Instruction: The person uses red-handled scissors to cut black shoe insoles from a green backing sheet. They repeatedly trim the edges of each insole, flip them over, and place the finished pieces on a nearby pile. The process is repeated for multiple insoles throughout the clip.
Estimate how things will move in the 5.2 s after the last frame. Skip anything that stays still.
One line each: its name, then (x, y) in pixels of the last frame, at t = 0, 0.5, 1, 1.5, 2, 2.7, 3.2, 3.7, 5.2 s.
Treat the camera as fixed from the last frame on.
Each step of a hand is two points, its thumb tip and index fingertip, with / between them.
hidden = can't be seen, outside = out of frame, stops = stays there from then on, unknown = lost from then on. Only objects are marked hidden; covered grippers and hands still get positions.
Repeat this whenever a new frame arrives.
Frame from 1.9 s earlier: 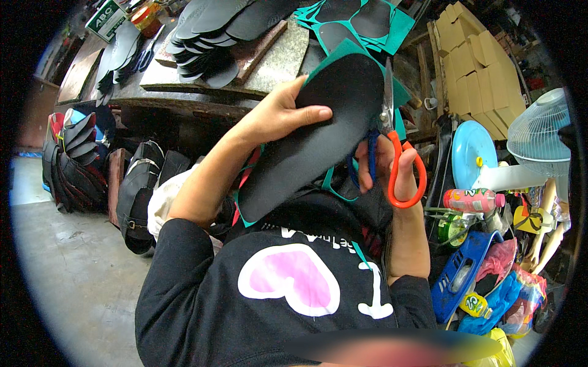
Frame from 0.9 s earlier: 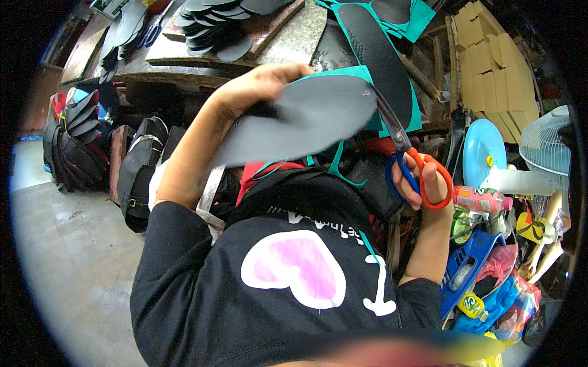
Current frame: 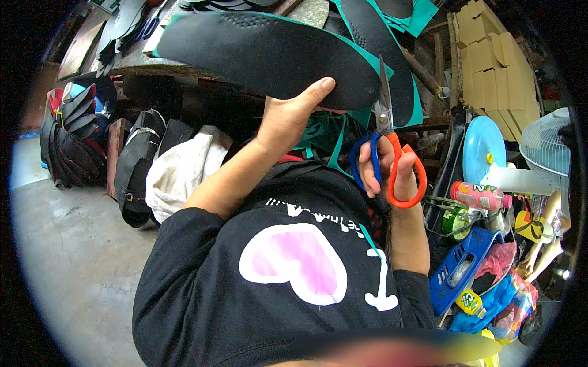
red and blue handled scissors: (387, 134) (389, 142) (389, 144) (387, 143) (398, 137) (396, 128) (394, 113) (411, 94) (410, 119)
black insole with green backing: (274, 55) (301, 50) (326, 64) (331, 78) (346, 87) (347, 99) (348, 102) (365, 93) (295, 105)
left hand: (329, 81)/(327, 68) (337, 92)/(329, 71) (344, 121)/(343, 93) (336, 142)/(342, 106) (356, 88)/(331, 44) (356, 102)/(337, 51) (353, 52)/(350, 35) (367, 35)/(373, 38) (334, 77)/(327, 72)
right hand: (418, 159)/(359, 156) (417, 163)/(366, 163) (420, 163)/(366, 165) (413, 164)/(365, 168) (418, 148)/(369, 125) (424, 149)/(367, 149) (423, 129)/(369, 114) (436, 111)/(378, 99) (448, 137)/(392, 151)

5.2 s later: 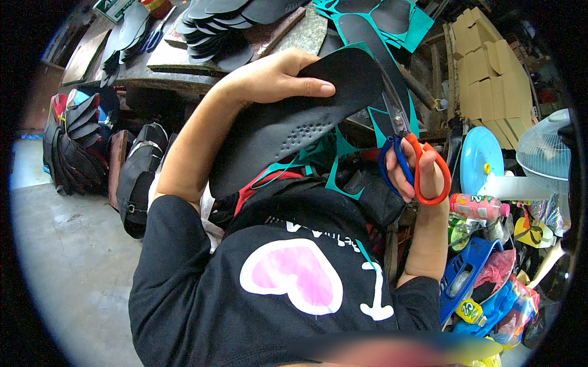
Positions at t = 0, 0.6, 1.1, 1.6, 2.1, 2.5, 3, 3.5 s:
red and blue handled scissors: (405, 136) (399, 141) (402, 137) (378, 133) (380, 136) (381, 147) (372, 152) (441, 143)
black insole with green backing: (294, 124) (296, 137) (292, 83) (273, 70) (272, 73) (281, 57) (343, 67) outside
left hand: (332, 97)/(325, 91) (331, 118)/(319, 111) (267, 54)/(317, 55) (334, 96)/(341, 94) (336, 103)/(343, 101) (324, 98)/(325, 93) (330, 149)/(335, 130) outside
right hand: (441, 153)/(389, 168) (432, 160)/(380, 163) (431, 159)/(378, 164) (409, 156)/(350, 153) (415, 162)/(349, 158) (410, 170)/(363, 174) (384, 147)/(361, 166) (443, 151)/(424, 152)

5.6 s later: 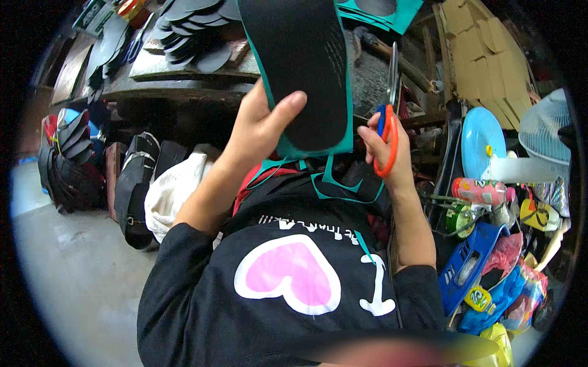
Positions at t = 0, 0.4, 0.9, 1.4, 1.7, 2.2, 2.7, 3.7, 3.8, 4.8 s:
red and blue handled scissors: (390, 108) (364, 147) (369, 149) (374, 151) (378, 152) (379, 151) (383, 148) (390, 132) (390, 131) (394, 120)
black insole with green backing: (301, 60) (281, 40) (275, 54) (285, 51) (303, 54) (312, 59) (314, 60) (334, 77) (333, 76) (342, 101)
left hand: (303, 96)/(301, 73) (316, 78)/(293, 44) (318, 88)/(295, 55) (321, 90)/(300, 56) (330, 101)/(311, 58) (336, 108)/(319, 67) (342, 121)/(327, 79) (343, 150)/(339, 105) (343, 153)/(339, 107) (344, 99)/(328, 65)
right hand: (363, 128)/(368, 123) (388, 176)/(346, 158) (416, 178)/(337, 164) (414, 183)/(347, 177) (414, 178)/(358, 175) (410, 179)/(350, 169) (410, 172)/(349, 168) (421, 158)/(352, 140) (420, 156)/(354, 143) (423, 141)/(357, 115)

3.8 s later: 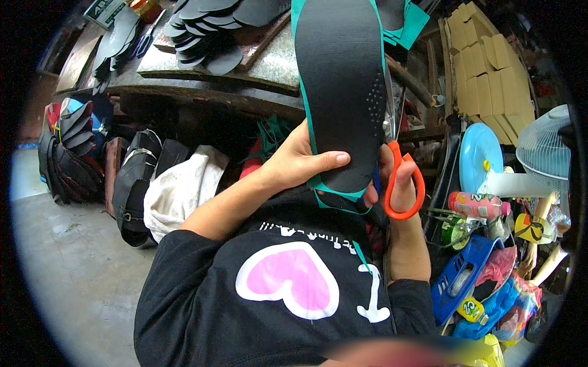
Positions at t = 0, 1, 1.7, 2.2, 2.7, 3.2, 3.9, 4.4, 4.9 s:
red and blue handled scissors: (392, 143) (397, 133) (391, 113) (396, 114) (394, 131) (390, 152) (382, 143) (380, 148) (382, 152)
black insole with green backing: (342, 87) (348, 112) (334, 115) (313, 121) (286, 140) (265, 133) (265, 56) stops
left hand: (347, 162)/(345, 118) (351, 111)/(337, 76) (334, 72)/(332, 65) (330, 82)/(328, 78) (312, 113)/(314, 98) (284, 116)/(289, 107) (326, 89)/(328, 86) (324, 93)/(324, 85) (322, 96)/(322, 93)
right hand: (420, 169)/(356, 153) (425, 154)/(361, 126) (427, 133)/(364, 140) (429, 135)/(364, 140) (432, 149)/(371, 156) (426, 165)/(383, 181) (413, 167)/(357, 166) (407, 176)/(354, 165) (412, 181)/(363, 178)

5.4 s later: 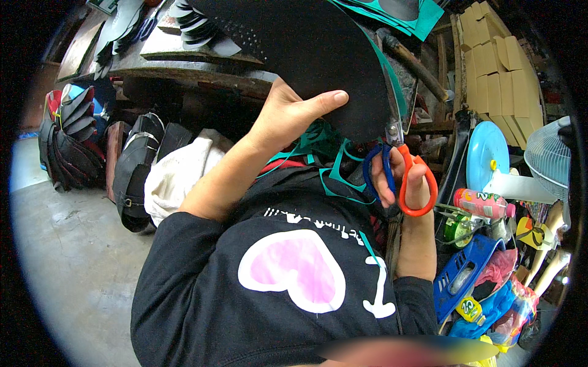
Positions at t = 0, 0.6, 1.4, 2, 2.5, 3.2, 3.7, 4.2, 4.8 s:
red and blue handled scissors: (396, 143) (396, 145) (401, 146) (397, 145) (401, 132) (401, 113) (411, 97) (408, 111) (409, 133)
black insole with green backing: (303, 39) (331, 61) (350, 81) (346, 89) (352, 99) (354, 97) (349, 109) (307, 118) (287, 117)
left hand: (346, 96)/(342, 82) (348, 124)/(351, 97) (342, 155)/(354, 123) (338, 170)/(352, 142) (362, 77)/(343, 36) (362, 64)/(352, 40) (376, 41)/(376, 49) (362, 66)/(352, 73) (337, 97)/(327, 92)
right hand: (430, 170)/(372, 168) (427, 170)/(367, 163) (427, 176)/(366, 149) (418, 171)/(366, 158) (422, 152)/(365, 123) (425, 132)/(371, 123) (444, 119)/(366, 118) (443, 133)/(378, 135) (446, 153)/(393, 166)

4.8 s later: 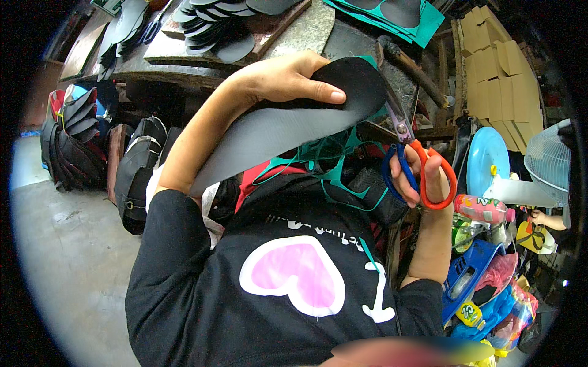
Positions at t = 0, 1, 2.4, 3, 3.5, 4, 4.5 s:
red and blue handled scissors: (409, 140) (390, 133) (389, 146) (409, 140) (447, 153) (434, 150) (393, 178)
black insole with green backing: (289, 124) (280, 89) outside outside outside outside hidden
green sheet with two black insoles: (388, 9) (388, 9) (388, 9) (388, 9) (407, 36) (382, 106) (376, 69)
left hand: (339, 105)/(329, 99) (345, 96)/(354, 106) outside outside (359, 69)/(373, 66) (330, 120)/(333, 119) (334, 71)/(328, 53)
right hand: (445, 160)/(393, 173) (421, 159)/(357, 146) (387, 151)/(379, 165) (409, 152)/(391, 156) (454, 166)/(423, 158) (405, 167)/(413, 156) (406, 207)/(378, 186)

